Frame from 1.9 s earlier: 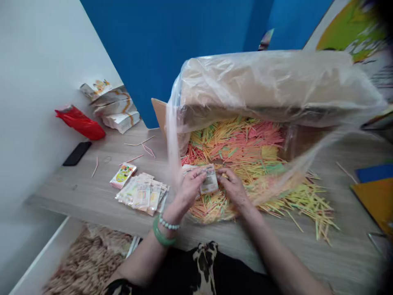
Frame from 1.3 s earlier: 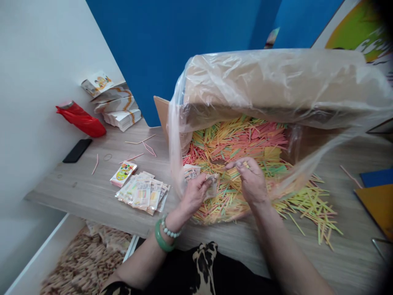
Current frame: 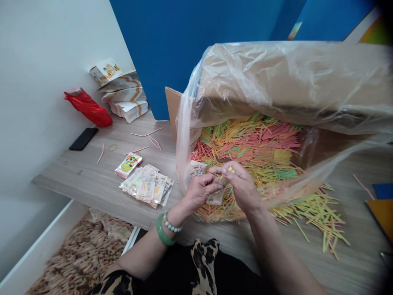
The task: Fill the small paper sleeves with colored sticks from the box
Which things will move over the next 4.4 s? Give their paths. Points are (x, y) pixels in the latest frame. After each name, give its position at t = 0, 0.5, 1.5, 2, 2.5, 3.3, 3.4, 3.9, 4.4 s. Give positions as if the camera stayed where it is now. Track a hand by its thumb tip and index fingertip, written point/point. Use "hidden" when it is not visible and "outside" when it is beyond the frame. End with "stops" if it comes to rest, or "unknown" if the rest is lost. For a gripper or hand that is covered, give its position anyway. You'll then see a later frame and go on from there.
small printed paper sleeve: (216, 191) (218, 174) (149, 180) (145, 182) hidden hidden hidden hidden hidden
small printed paper sleeve: hidden hidden (197, 179) (200, 184) (207, 188) (215, 193) (215, 192) (209, 191) (209, 189)
small bunch of yellow sticks: hidden hidden hidden hidden hidden hidden hidden (269, 166) (244, 158)
left hand: (225, 184)/(215, 192) (216, 172)/(220, 173) (153, 177)/(156, 177) (154, 173)/(150, 166) (211, 187)/(209, 186) (219, 192)/(219, 195) (218, 192)/(219, 196) (213, 190)/(216, 190) (211, 188)/(212, 190)
right hand: (222, 168)/(223, 173) (222, 180)/(220, 177) (199, 185)/(203, 186) (207, 182)/(211, 188) (258, 178)/(252, 175) (263, 170)/(259, 169) (263, 170)/(259, 169) (267, 170)/(261, 169) (236, 160)/(234, 167)

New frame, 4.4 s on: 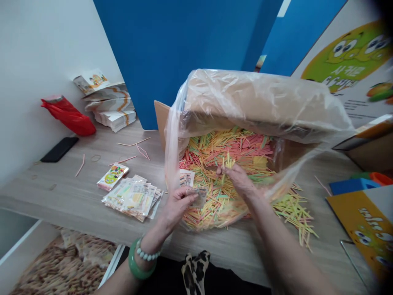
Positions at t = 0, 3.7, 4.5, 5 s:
small printed paper sleeve: (198, 195) hidden (205, 183) (207, 187)
small bunch of yellow sticks: (228, 165) (216, 180) (223, 178) (229, 176)
left hand: (200, 195)/(201, 196) (219, 180)/(218, 176) (213, 179)/(209, 180) (212, 183)/(207, 190)
right hand: (221, 167)/(220, 173) (214, 174)/(209, 175) (221, 174)/(221, 173) (228, 169)/(228, 169)

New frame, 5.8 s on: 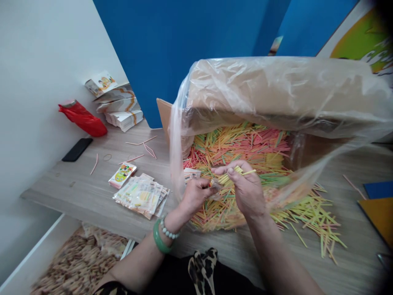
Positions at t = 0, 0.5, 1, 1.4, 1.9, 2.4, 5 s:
small bunch of yellow sticks: (232, 175) (226, 178) (227, 177) (227, 179) (222, 174) hidden hidden
stack of filled paper sleeves: (141, 195) (141, 195) (141, 195) (141, 195) (141, 195) (141, 195) (134, 212)
left hand: (220, 188)/(204, 195) (220, 189)/(205, 196) (223, 191)/(209, 199) (225, 195)/(210, 199) (219, 180)/(222, 182) (216, 187)/(219, 176) (134, 216)/(135, 199)
right hand: (228, 168)/(228, 169) (220, 173)/(219, 177) (221, 170)/(223, 173) (223, 173)/(225, 176) (223, 173)/(217, 166) (218, 186)/(218, 190) (147, 214)/(154, 204)

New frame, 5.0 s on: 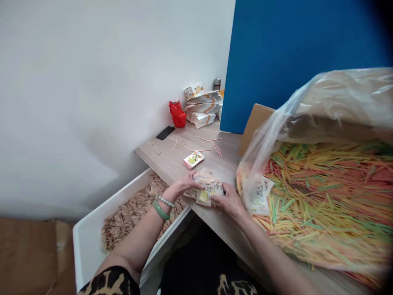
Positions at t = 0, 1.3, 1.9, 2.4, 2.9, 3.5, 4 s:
stack of filled paper sleeves: (204, 188) (213, 186) (213, 188) (219, 189) (210, 188) (213, 187) (191, 206)
left hand: (206, 189)/(206, 178) (208, 201)/(208, 174) (215, 202)/(213, 182) (217, 198)/(218, 178) (214, 202)/(216, 178) (214, 201)/(214, 177) (189, 223)/(192, 197)
right hand: (211, 195)/(216, 190) (215, 195)/(218, 180) (213, 196)/(215, 182) unknown

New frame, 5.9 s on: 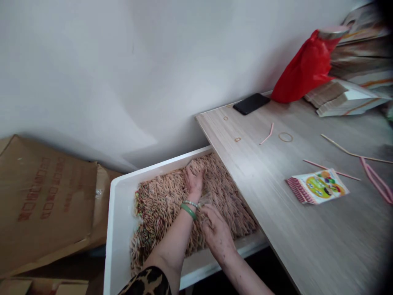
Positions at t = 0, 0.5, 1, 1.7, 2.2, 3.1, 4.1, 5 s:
right hand: (206, 224)/(197, 210) (235, 264)/(222, 255) unknown

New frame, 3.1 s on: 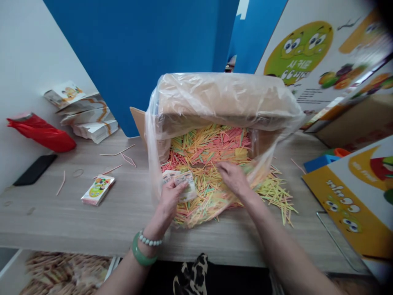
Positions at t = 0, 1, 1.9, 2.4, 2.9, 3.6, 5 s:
small bunch of orange sticks: hidden hidden hidden (201, 171) (197, 175) (193, 167) (189, 175)
left hand: (192, 182)/(187, 183) (188, 184)/(185, 189) (193, 175)/(191, 175) (183, 179)/(181, 179) (186, 180)/(184, 187) (189, 183)/(180, 192) (191, 183)/(181, 190)
right hand: (218, 170)/(213, 172) (222, 161)/(220, 161) (183, 181)/(185, 182) (199, 171)/(201, 167) (197, 174)/(196, 176) (195, 155)/(194, 156) (189, 164)/(189, 168)

